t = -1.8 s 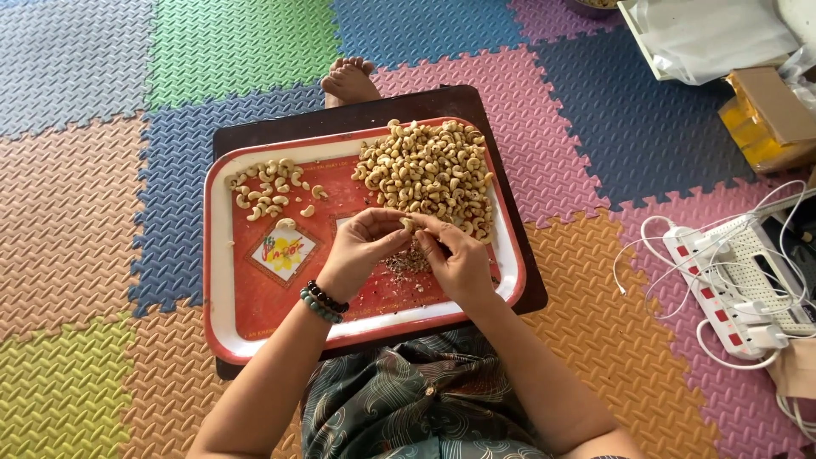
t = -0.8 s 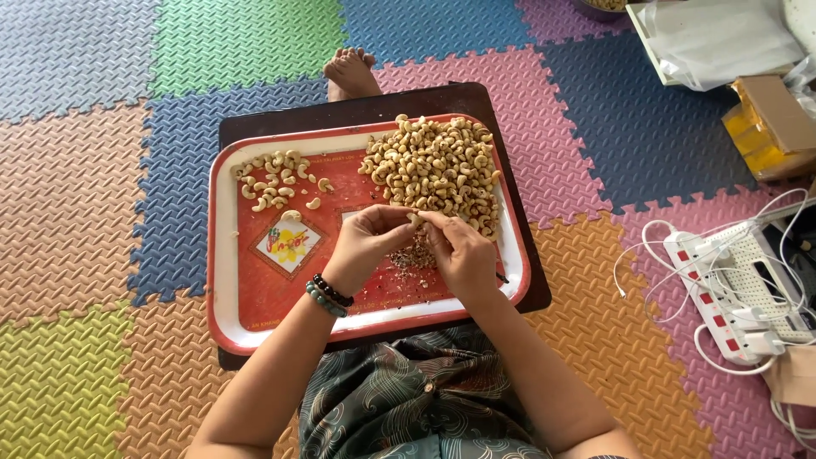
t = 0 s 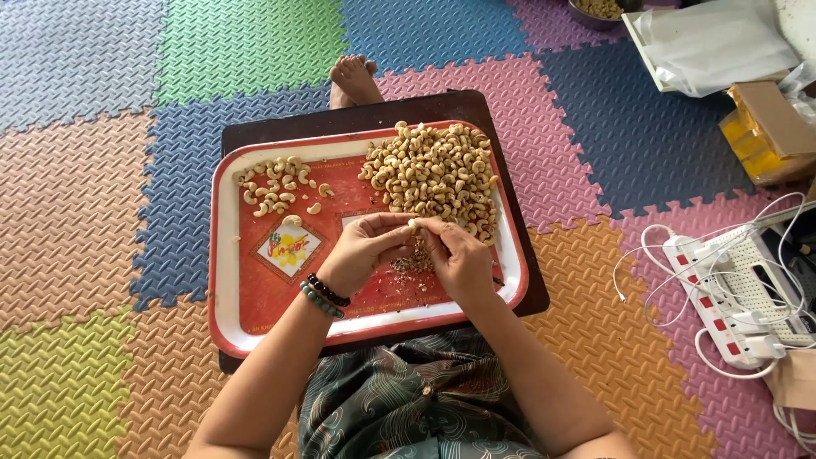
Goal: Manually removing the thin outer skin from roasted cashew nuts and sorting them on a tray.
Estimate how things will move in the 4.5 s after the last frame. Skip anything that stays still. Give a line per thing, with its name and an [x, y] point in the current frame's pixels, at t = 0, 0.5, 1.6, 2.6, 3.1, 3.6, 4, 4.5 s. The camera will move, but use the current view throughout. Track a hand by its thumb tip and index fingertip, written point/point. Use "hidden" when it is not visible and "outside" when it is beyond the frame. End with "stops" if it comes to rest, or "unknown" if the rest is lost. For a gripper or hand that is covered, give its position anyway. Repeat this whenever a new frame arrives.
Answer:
small black-handled knife: [497, 280] [475, 223] [510, 252] [454, 228] [443, 232] stops
cashew nut: [413, 223] [327, 179] hidden hidden hidden hidden hidden hidden
left hand: [405, 231]/[407, 219] [331, 189]/[321, 174] [401, 228]/[404, 220] [411, 242]/[411, 235] [409, 227]/[412, 217] [407, 229]/[401, 221] stops
right hand: [424, 232]/[418, 223] [460, 213]/[466, 185] [431, 230]/[424, 182] [433, 223]/[441, 191] [415, 234]/[426, 195] [418, 233]/[412, 214] stops

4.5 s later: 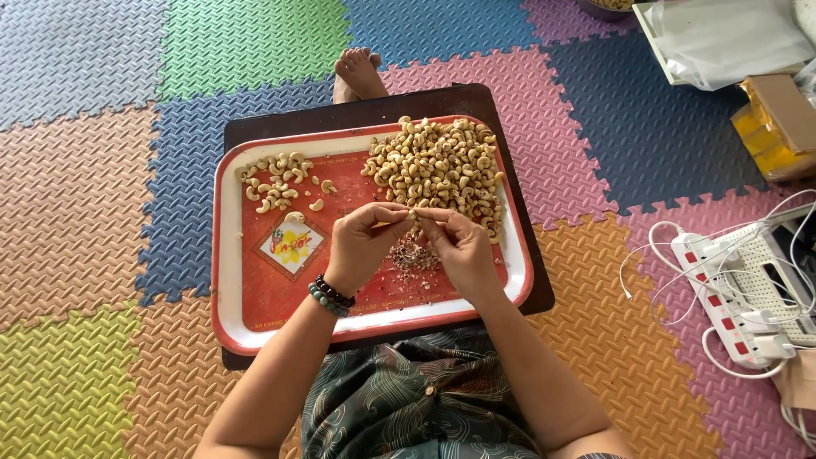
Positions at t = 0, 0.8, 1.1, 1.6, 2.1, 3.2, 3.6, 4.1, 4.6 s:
small black-handled knife: [445, 231] [442, 236] [441, 238] [450, 235] [465, 224] [452, 236] [452, 235] [453, 228] [455, 224]
left hand: [411, 223]/[404, 217] [398, 208]/[403, 206] [401, 210]/[404, 210] [402, 211]/[408, 210] [353, 182]/[357, 174] [402, 212]/[406, 199] [405, 215]/[408, 201] [421, 234]/[418, 217] [414, 224]/[421, 212]
right hand: [423, 223]/[414, 212] [415, 224]/[410, 205] [415, 225]/[407, 207] [430, 216]/[424, 199] [445, 215]/[447, 185] [424, 225]/[420, 205] [423, 227]/[423, 203] [425, 228]/[433, 197] [418, 227]/[434, 195]

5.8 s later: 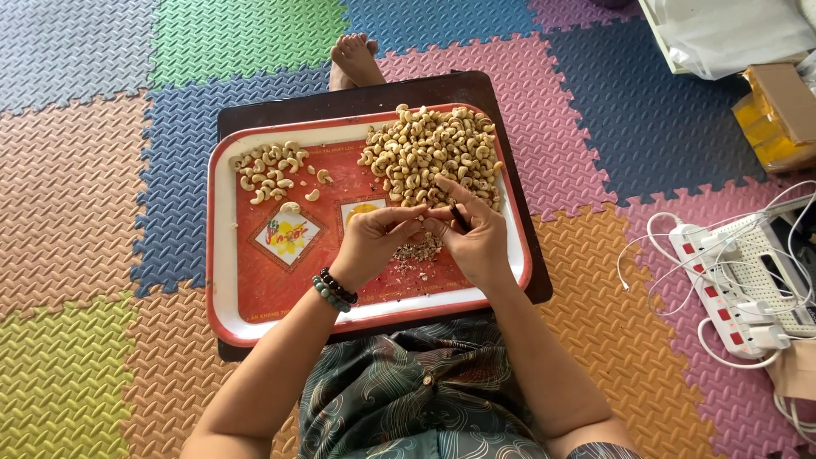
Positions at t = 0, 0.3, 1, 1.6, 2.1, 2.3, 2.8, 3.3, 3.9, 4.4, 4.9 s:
small black-handled knife: [460, 218] [461, 216] [452, 236] [454, 238] [507, 261] [506, 267] [452, 236] [452, 239] [457, 231] [454, 227] [456, 225]
right hand: [424, 227]/[441, 177] [423, 223]/[441, 173] [423, 223]/[416, 205] [419, 231]/[419, 213] [421, 225]/[418, 215] [429, 219]/[424, 205] [422, 222]/[415, 211] [420, 226]/[412, 211] [432, 219]/[425, 200] [424, 230]/[435, 193] [430, 221]/[437, 187]

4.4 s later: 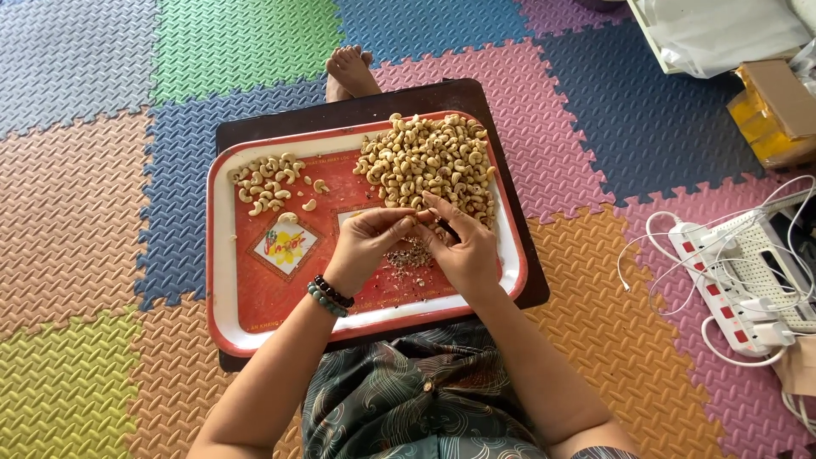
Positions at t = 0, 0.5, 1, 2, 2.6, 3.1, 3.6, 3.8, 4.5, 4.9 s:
small black-handled knife: [447, 228] [449, 226] [449, 226] [457, 223] [455, 223] [464, 219] [455, 225] [453, 227] [444, 246] [449, 244]
cashew nut: [413, 219] [414, 220] [415, 223] [416, 217] [411, 215] [299, 162] hidden hidden hidden hidden
cashew nut: hidden hidden hidden hidden hidden hidden hidden [388, 193] [408, 219] [416, 219]
left hand: [409, 222]/[413, 211] [402, 221]/[408, 214] [411, 230]/[408, 215] [407, 224]/[411, 205] [400, 219]/[408, 205] [299, 172]/[279, 158] [386, 199]/[393, 184] [388, 202]/[387, 191] [402, 216]/[404, 212] [407, 225]/[410, 214]
right hand: [417, 233]/[428, 195] [423, 224]/[430, 190] [418, 230]/[430, 188] [431, 218]/[448, 170] [426, 221]/[447, 175] [439, 213]/[463, 172] [437, 223]/[451, 188] [434, 224]/[443, 192] [419, 238]/[408, 217] [425, 234]/[416, 215]

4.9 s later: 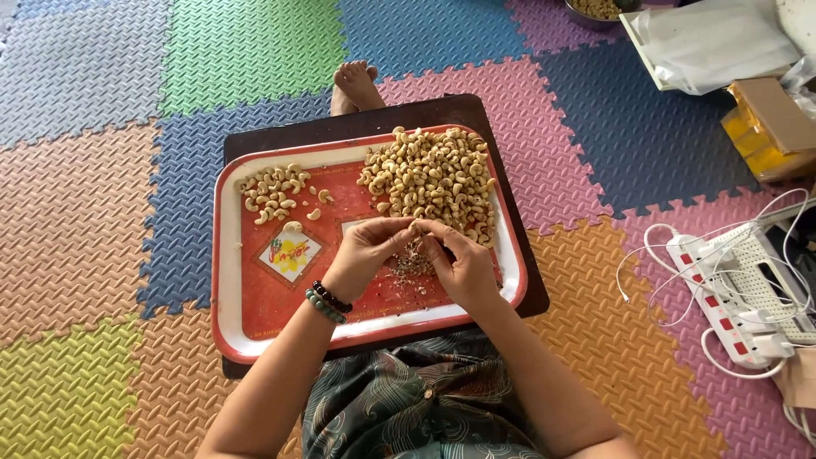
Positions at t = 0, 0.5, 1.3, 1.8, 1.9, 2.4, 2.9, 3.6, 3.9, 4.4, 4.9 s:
cashew nut: hidden hidden hidden hidden hidden hidden hidden [366, 175] [380, 182] [416, 227] [414, 233]
left hand: [406, 232]/[408, 221] [414, 238]/[412, 226] [411, 237]/[412, 223] [413, 234]/[414, 221] [415, 237]/[415, 225] [420, 242]/[415, 227] [405, 231]/[411, 219] [356, 188]/[364, 177] [374, 193]/[378, 180] [409, 235]/[413, 215] [410, 240]/[415, 226]

